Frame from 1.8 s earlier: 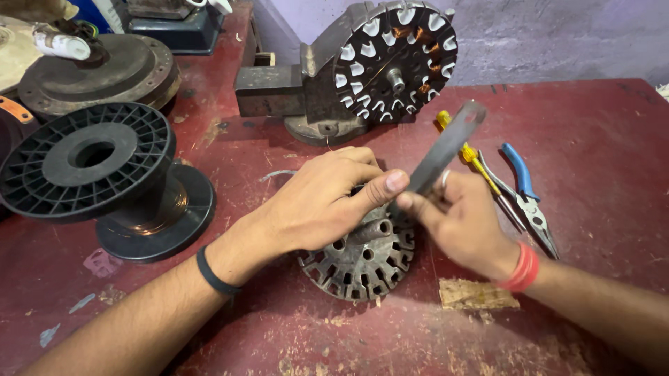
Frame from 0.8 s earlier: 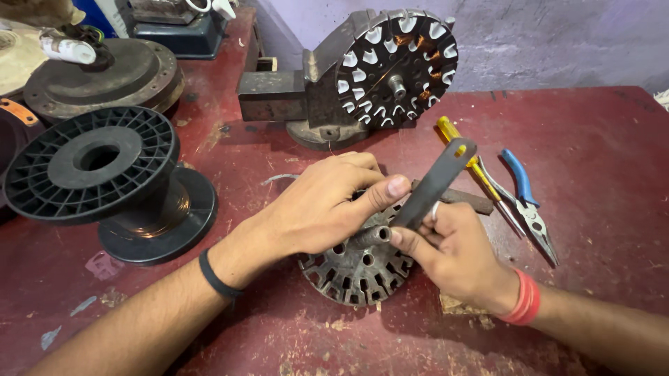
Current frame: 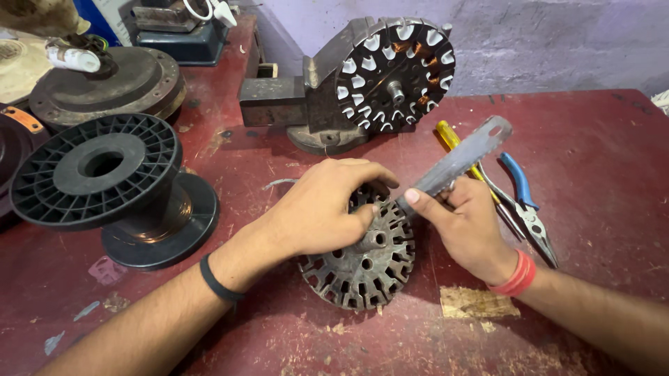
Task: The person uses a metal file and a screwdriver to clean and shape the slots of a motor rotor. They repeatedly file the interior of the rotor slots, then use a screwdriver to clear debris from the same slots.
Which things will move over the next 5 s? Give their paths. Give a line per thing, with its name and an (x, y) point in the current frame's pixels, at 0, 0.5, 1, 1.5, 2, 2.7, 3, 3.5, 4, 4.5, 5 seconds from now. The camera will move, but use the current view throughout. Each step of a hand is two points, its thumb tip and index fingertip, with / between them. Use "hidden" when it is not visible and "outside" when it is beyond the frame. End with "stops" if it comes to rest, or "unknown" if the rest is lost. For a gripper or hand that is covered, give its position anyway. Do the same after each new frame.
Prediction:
flat grey hacksaw blade: (453, 165) (446, 157) (444, 154) (443, 152) (447, 151) (441, 157) stops
left hand: (370, 210)/(389, 182) (388, 227)/(386, 190) (389, 224)/(388, 193) stops
right hand: (415, 194)/(413, 198) (414, 186)/(407, 191) (410, 192)/(408, 207) (410, 192)/(409, 205) (410, 193)/(410, 207) (404, 198)/(403, 210) (404, 199)/(405, 210) (403, 195)/(404, 209) (407, 195)/(408, 207) (405, 193)/(406, 206) (402, 198)/(402, 209)

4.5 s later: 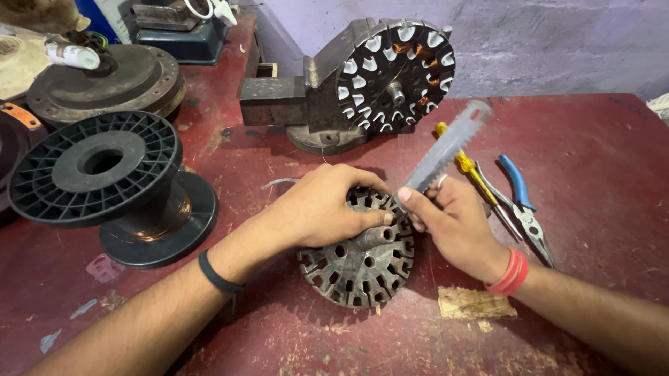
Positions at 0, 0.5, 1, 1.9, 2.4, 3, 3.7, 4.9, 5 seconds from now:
flat grey hacksaw blade: (442, 155) (443, 157) (439, 158) (447, 156) (447, 157) (448, 156) (443, 157) (442, 171) (440, 170)
right hand: (405, 195)/(406, 208) (402, 200)/(402, 211) (400, 200)/(402, 216) (405, 192)/(406, 210) (404, 197)/(404, 211) (407, 195)/(408, 210) (403, 199)/(403, 215) (401, 212)/(398, 215) (406, 213)/(406, 222)

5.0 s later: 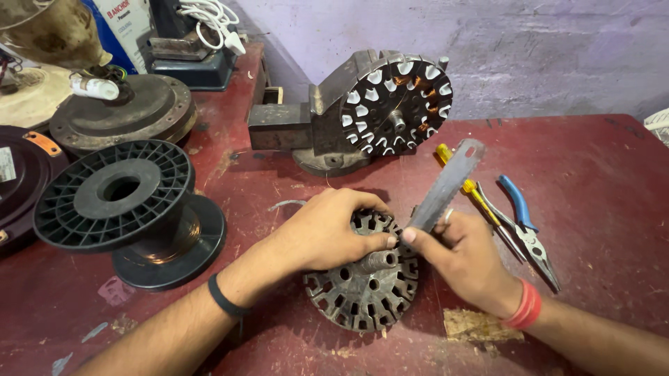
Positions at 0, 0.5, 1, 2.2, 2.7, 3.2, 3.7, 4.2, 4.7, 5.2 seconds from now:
flat grey hacksaw blade: (442, 192) (452, 189) (443, 185) (447, 185) (448, 184) (451, 183) (454, 185) (451, 185) (488, 210) (465, 224)
right hand: (409, 234)/(410, 243) (416, 228)/(413, 236) (411, 229)/(411, 236) (414, 222)/(411, 233) (414, 223)/(413, 234) (416, 221)/(415, 233) (416, 224)/(417, 240) (418, 225)/(416, 235) (434, 214)/(419, 201) (437, 223)/(419, 178)

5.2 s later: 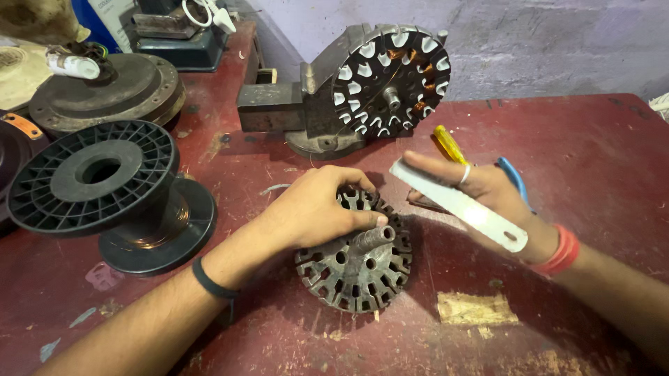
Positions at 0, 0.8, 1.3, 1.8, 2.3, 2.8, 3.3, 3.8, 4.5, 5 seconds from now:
flat grey hacksaw blade: (458, 205) (452, 195) (437, 195) (437, 214) (442, 237) (432, 255) (417, 272) (412, 277) (407, 279) (402, 279)
right hand: (429, 204)/(411, 159) (442, 191)/(414, 140) (462, 171)/(423, 142) (446, 181)/(440, 155) (409, 232)/(406, 212) (413, 261)/(397, 214) (409, 268)/(397, 214) (421, 257)/(390, 220) (410, 253)/(392, 217) (388, 259)/(399, 225)

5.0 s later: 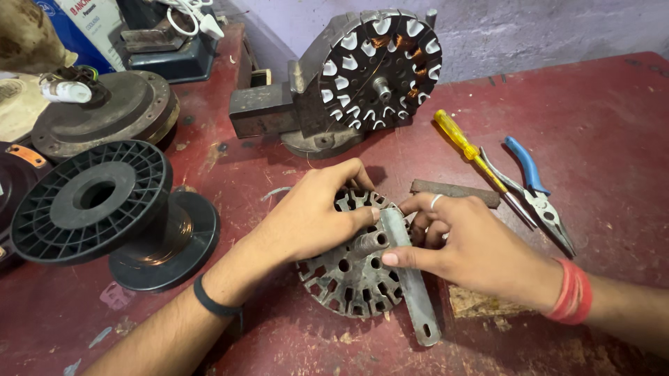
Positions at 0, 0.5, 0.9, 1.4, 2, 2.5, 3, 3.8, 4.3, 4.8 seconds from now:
flat grey hacksaw blade: (411, 276) (423, 257) (436, 239) (440, 235) stops
right hand: (394, 257)/(404, 219) (412, 228)/(392, 195) (408, 241)/(397, 209) (405, 241)/(391, 213) (412, 244)/(395, 213) (412, 239)/(398, 211) (409, 239)/(396, 211) (411, 243)/(397, 217) (411, 240)/(398, 212) (410, 238)/(399, 211)

